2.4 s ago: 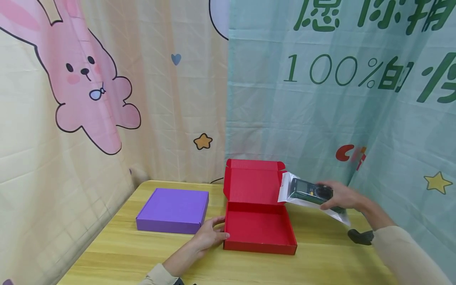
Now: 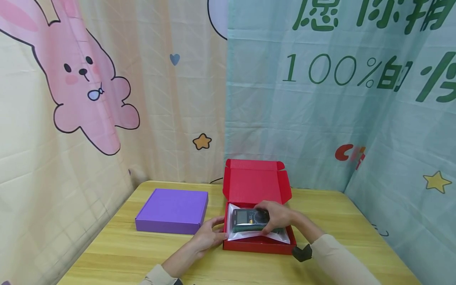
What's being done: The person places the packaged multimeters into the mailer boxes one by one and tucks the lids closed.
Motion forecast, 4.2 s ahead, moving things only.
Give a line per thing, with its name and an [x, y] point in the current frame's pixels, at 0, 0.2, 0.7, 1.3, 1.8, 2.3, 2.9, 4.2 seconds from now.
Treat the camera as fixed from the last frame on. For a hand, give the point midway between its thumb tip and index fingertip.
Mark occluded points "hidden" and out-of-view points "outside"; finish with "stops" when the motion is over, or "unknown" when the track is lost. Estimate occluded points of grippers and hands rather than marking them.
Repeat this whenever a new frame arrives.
bagged multimeter: [256, 220] [256, 222] [257, 225] [257, 227] stops
left hand: [227, 229] [226, 229] [226, 229] [226, 229] [226, 218] [221, 200] [221, 185] [228, 185]
right hand: [256, 223] [255, 225] [258, 228] [258, 230] [258, 222] [266, 204] [281, 185] [281, 185]

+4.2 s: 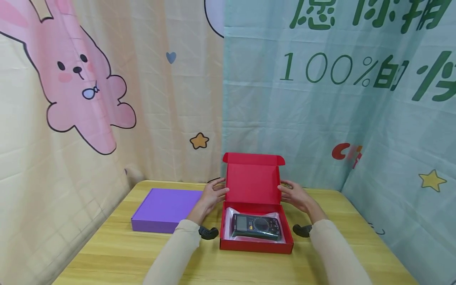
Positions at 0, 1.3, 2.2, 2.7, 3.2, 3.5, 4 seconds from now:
red mailer box: [254, 207] [256, 208] [256, 211] [256, 213] [255, 216] [255, 217] [255, 224]
left hand: [225, 185] [227, 196] [227, 204] [222, 197] [222, 205] [221, 212] [220, 225]
right hand: [278, 184] [279, 194] [281, 204] [288, 202] [290, 207] [289, 214] [288, 226]

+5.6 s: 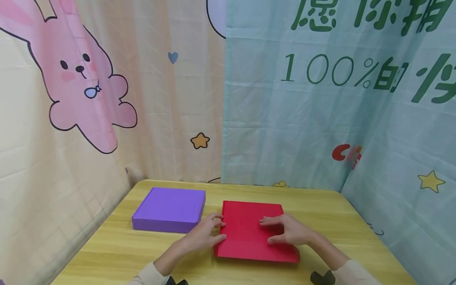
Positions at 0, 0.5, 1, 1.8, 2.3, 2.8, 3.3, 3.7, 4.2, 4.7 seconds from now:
left hand: [224, 234] [218, 233] [220, 249] [219, 248] [220, 248] [223, 234] [233, 241] [232, 241] [232, 241] [228, 238]
right hand: [262, 235] [262, 239] [262, 239] [262, 238] [262, 238] [268, 232] [290, 250] [287, 251] [285, 252] [283, 238]

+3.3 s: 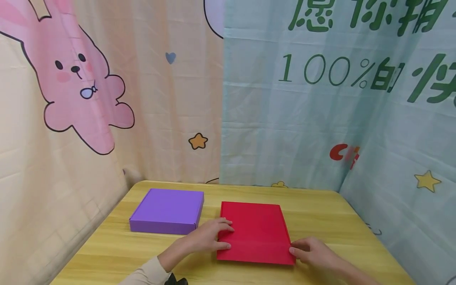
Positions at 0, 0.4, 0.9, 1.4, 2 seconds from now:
right hand: [289, 250] [285, 251] [284, 253] [281, 239] [275, 245]

